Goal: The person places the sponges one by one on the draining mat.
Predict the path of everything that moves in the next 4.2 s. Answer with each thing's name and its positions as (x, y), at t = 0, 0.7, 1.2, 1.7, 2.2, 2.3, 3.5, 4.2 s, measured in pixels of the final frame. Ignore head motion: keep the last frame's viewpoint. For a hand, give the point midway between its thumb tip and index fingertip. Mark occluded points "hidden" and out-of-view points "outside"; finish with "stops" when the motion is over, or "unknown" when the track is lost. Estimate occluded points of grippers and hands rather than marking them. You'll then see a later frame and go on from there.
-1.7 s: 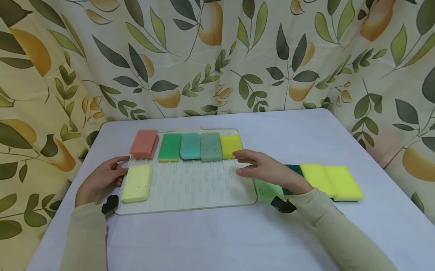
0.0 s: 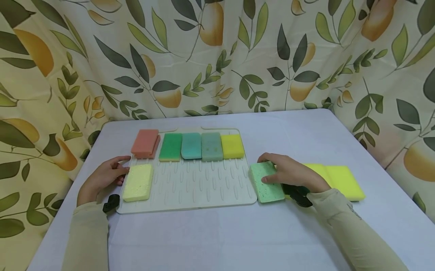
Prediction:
light green speckled sponge: (267, 182) (265, 178) (252, 175) (234, 174) (219, 176) (217, 175) (179, 177) (167, 180)
right hand: (266, 172) (265, 161) (256, 158) (239, 157) (224, 159) (222, 158) (186, 160) (175, 162)

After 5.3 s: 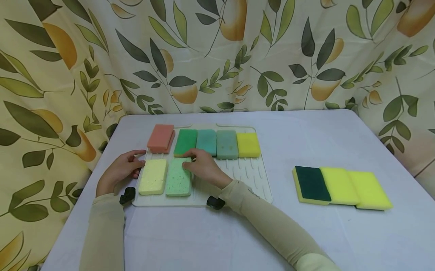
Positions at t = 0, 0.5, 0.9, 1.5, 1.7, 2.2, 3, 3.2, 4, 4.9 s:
right hand: (190, 159) (194, 159) (195, 158) (211, 154) (224, 154) (255, 158) (300, 163) (315, 164) (364, 171) (383, 187)

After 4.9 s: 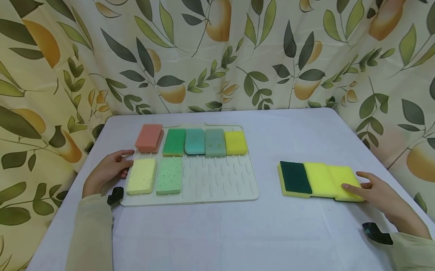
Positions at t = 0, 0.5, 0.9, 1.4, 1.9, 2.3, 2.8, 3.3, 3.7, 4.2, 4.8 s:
yellow scouring sponge: (347, 184) (349, 184) (353, 179) (343, 174) (327, 168) (309, 165) (290, 163) (271, 161) (256, 161) (240, 162) (225, 163)
right hand: (359, 178) (364, 177) (373, 172) (356, 165) (343, 158) (324, 152) (301, 152) (285, 151) (268, 151) (253, 153) (239, 154)

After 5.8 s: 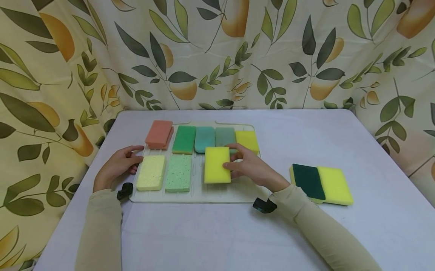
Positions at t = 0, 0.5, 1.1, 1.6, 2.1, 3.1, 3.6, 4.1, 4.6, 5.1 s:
yellow scouring sponge: (217, 165) (209, 169) (204, 173) stops
right hand: (231, 156) (224, 160) (222, 163) (221, 163) (222, 163) (227, 164) (238, 165) (263, 161) (286, 158) (308, 159)

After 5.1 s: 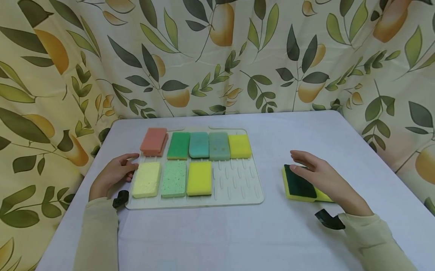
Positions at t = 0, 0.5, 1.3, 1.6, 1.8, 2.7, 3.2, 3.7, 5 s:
yellow scouring sponge: (323, 195) (323, 195) (323, 195) (323, 195) (323, 184) (322, 184) (326, 181) (324, 175) (288, 168)
right hand: (297, 159) (318, 160) (328, 167) (333, 170) (335, 173) (335, 172) (345, 168) (342, 161) (307, 154)

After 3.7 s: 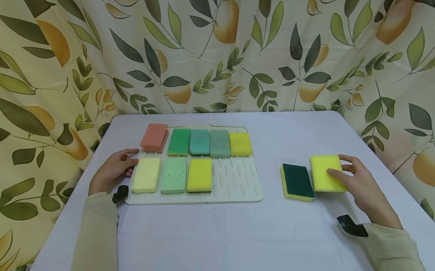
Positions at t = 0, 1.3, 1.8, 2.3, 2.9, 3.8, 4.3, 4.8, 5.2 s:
yellow scouring sponge: (328, 174) (294, 166) (283, 166) (272, 167) (257, 166) (243, 167) (236, 167) (230, 169) (226, 171)
right hand: (342, 161) (307, 154) (295, 154) (283, 155) (269, 154) (255, 155) (250, 157) (245, 160) (242, 162)

